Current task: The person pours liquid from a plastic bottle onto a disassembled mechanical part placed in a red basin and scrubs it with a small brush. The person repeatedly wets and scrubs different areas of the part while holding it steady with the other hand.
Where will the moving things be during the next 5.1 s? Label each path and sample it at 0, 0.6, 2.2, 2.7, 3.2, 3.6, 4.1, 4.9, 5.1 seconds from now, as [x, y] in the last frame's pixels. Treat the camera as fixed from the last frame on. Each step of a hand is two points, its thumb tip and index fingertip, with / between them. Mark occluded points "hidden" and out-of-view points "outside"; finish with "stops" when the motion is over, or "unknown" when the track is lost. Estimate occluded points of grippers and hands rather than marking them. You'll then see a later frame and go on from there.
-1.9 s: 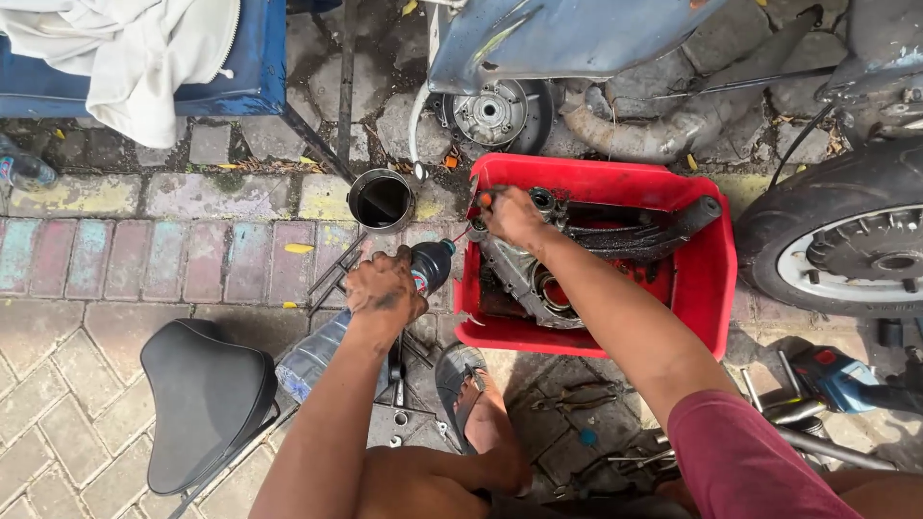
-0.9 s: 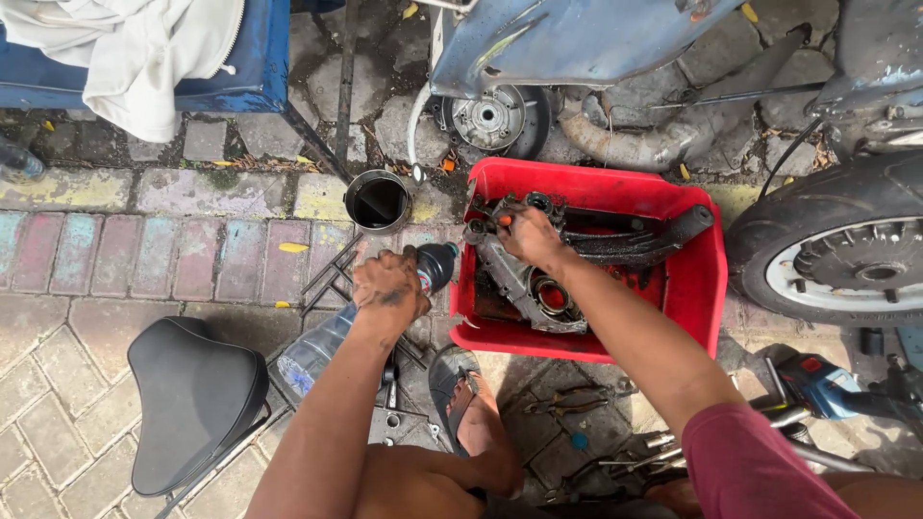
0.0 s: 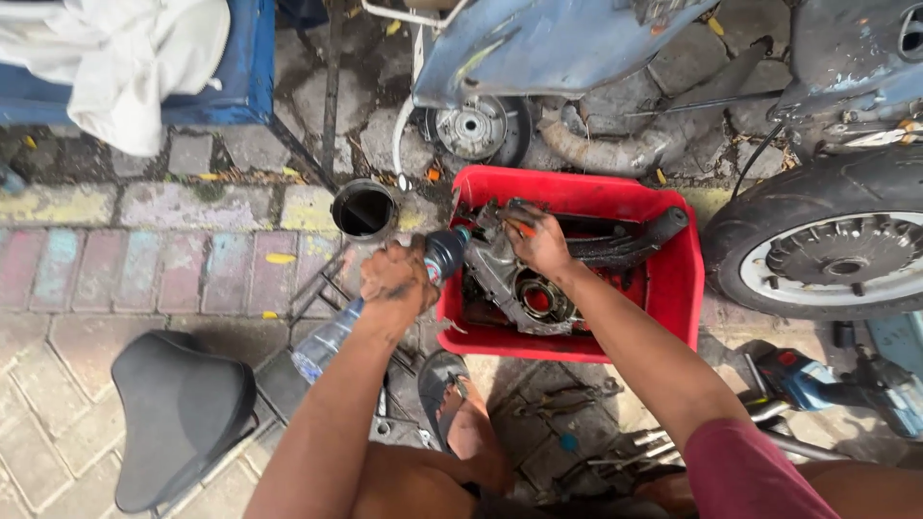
large clear plastic bottle: [378, 304] [375, 301] [384, 324] [376, 324] [420, 306] [393, 329] [419, 335] [437, 322] [433, 306]
small orange-handled brush: [516, 225] [511, 231] [531, 254] [540, 253] [556, 253] [565, 272] [567, 281] [538, 268] [544, 255]
left hand: [405, 279]/[409, 256] [414, 289]/[411, 262] [401, 302]/[385, 289] [393, 299]/[395, 282] [403, 271]/[433, 237] [375, 267]/[405, 242] [393, 254]/[426, 237] [410, 241]/[441, 228] [416, 239]/[445, 225]
right hand: [505, 223]/[502, 219] [503, 228]/[499, 227] [524, 262]/[524, 264] [538, 276]/[536, 270] [544, 277]/[547, 274] [542, 300]/[543, 297] [559, 311]/[563, 305] [521, 286]/[529, 287] [526, 271]/[532, 279]

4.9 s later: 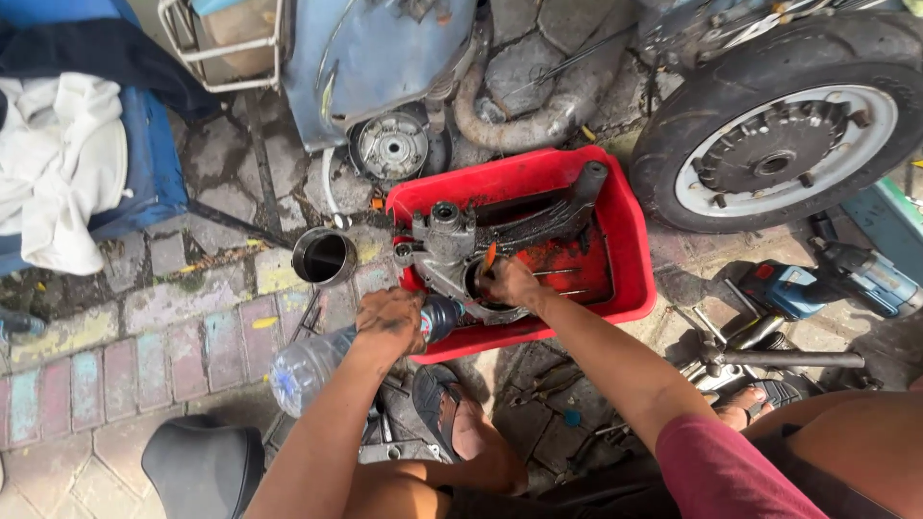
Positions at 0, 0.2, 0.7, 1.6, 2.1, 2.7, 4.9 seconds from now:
large clear plastic bottle: [366, 346] [358, 332] [352, 299] [364, 298] [371, 296] [371, 297] [356, 323]
small orange-handled brush: [487, 264] [490, 250] [498, 248] [491, 253] [501, 260] [506, 256] [510, 298]
left hand: [322, 279]/[342, 259] [327, 275]/[347, 255] [353, 274]/[370, 251] [382, 309]/[391, 280] [386, 296]/[399, 274] [377, 286]/[393, 274] [364, 305]/[381, 297]
right hand: [475, 286]/[486, 285] [476, 271]/[486, 276] [481, 268]/[495, 274] [493, 276]/[501, 277] [494, 289]/[508, 289] [497, 273]/[510, 276] [510, 298]/[515, 300]

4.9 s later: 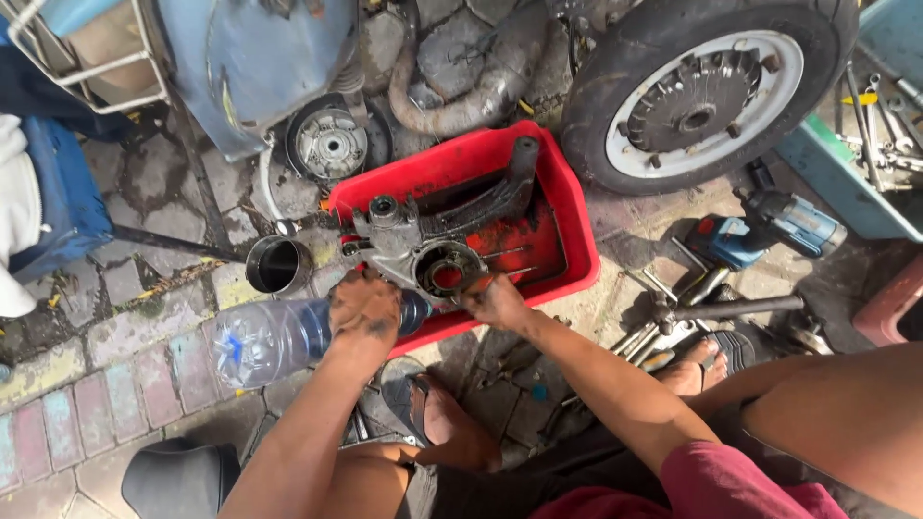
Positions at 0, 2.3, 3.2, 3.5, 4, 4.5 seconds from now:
large clear plastic bottle: [320, 332] [370, 260] [305, 263] [288, 281] [283, 280] [276, 284]
small orange-handled brush: [473, 288] [503, 232] [464, 225] [438, 241] [439, 241] [420, 241]
left hand: [326, 313]/[343, 303] [432, 258]/[427, 250] [313, 240]/[324, 220] [292, 247]/[298, 219] [300, 274]/[305, 261] [291, 286]/[296, 258]
right hand: [473, 288]/[478, 290] [491, 246]/[502, 258] [452, 237]/[454, 235] [428, 245]/[431, 247] [434, 250]/[432, 252] [409, 252]/[410, 249]

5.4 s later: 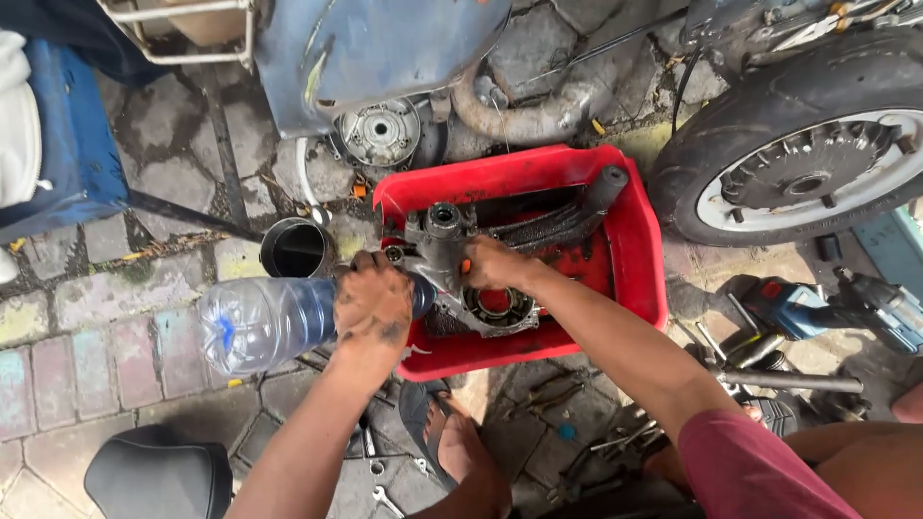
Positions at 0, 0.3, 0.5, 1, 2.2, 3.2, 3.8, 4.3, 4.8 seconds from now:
large clear plastic bottle: [314, 313] [312, 318] [306, 319] [324, 293] [344, 307] [345, 304] [350, 307] [361, 295] [370, 298]
small orange-handled brush: [466, 267] [466, 261] [469, 265] [486, 260] [521, 237] [487, 250] [489, 258] [527, 233] [529, 243]
left hand: [316, 275]/[334, 247] [323, 277]/[343, 247] [327, 274]/[349, 243] [350, 274]/[366, 242] [373, 319]/[377, 286] [369, 264]/[385, 268] [366, 267]/[385, 263] [374, 277]/[392, 262] [450, 264]/[425, 253]
right hand: [460, 292]/[462, 284] [464, 282]/[465, 273] [464, 285]/[465, 280] [481, 280]/[475, 268] [520, 249]/[522, 250] [485, 269]/[503, 269] [498, 275]/[503, 273] [531, 244]/[529, 241] [517, 252]/[512, 252]

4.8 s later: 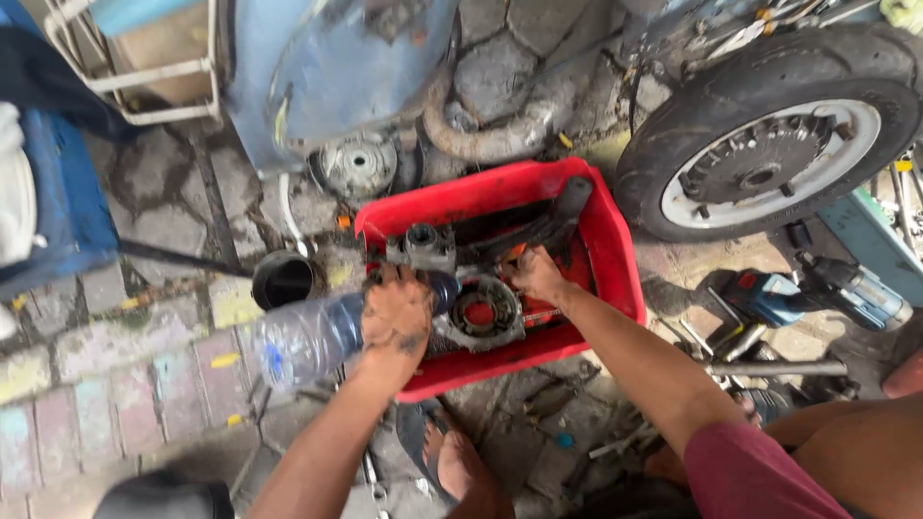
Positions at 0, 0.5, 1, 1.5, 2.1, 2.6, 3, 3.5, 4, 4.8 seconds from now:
large clear plastic bottle: [355, 321] [356, 327] [356, 318] [363, 327] [357, 319] [363, 316] [350, 320] [357, 388] [441, 425] [455, 405]
small orange-handled brush: [511, 257] [519, 251] [518, 254] [534, 256] [521, 245] [520, 244] [505, 240] [497, 248] [490, 219] [465, 207]
left hand: [429, 283]/[405, 274] [404, 282]/[413, 276] [367, 304]/[379, 294] [373, 308]/[380, 308] [380, 321]/[382, 302] [389, 313]/[394, 304] [352, 319]/[366, 285] [392, 339]/[394, 315] [443, 362]/[441, 371] [442, 359]/[449, 369]
right hand: [499, 266]/[494, 266] [502, 273]/[508, 271] [506, 272]/[517, 275] [519, 272]/[517, 274] [499, 268]/[498, 269] [503, 277]/[513, 278] [497, 272]/[505, 274] [481, 252]/[483, 244] [470, 229]/[472, 233] [454, 222]/[460, 224]

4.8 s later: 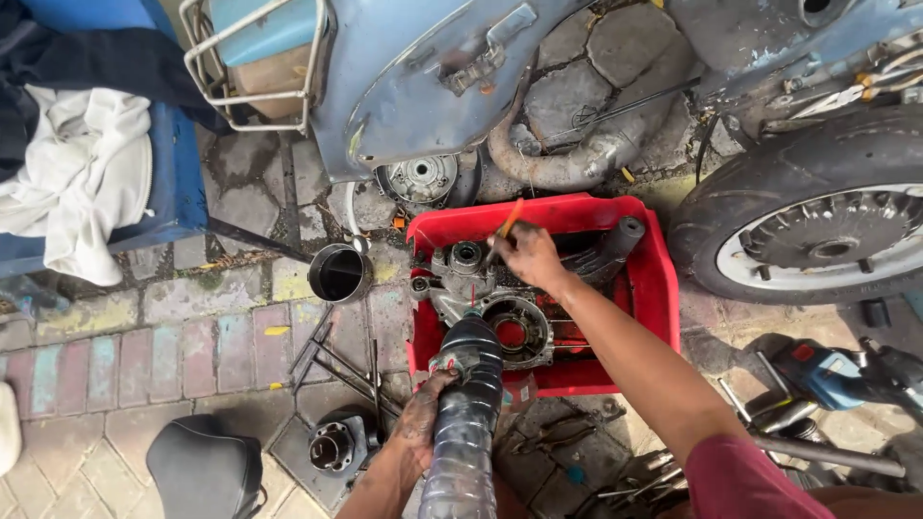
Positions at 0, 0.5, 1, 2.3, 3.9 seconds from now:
large clear plastic bottle: [464, 418] [466, 420] [470, 415] [481, 416] [494, 429]
small orange-handled brush: [506, 229] [484, 235] [487, 234] [516, 276] [497, 304]
left hand: [459, 373]/[465, 383] [462, 364]/[470, 373] [462, 361]/[472, 373] [464, 367]/[477, 381] [391, 436]/[393, 441]
right hand: [493, 242]/[498, 244] [480, 240]/[482, 244] [476, 248]/[481, 246] [514, 286]/[511, 283] [481, 321]/[481, 325]

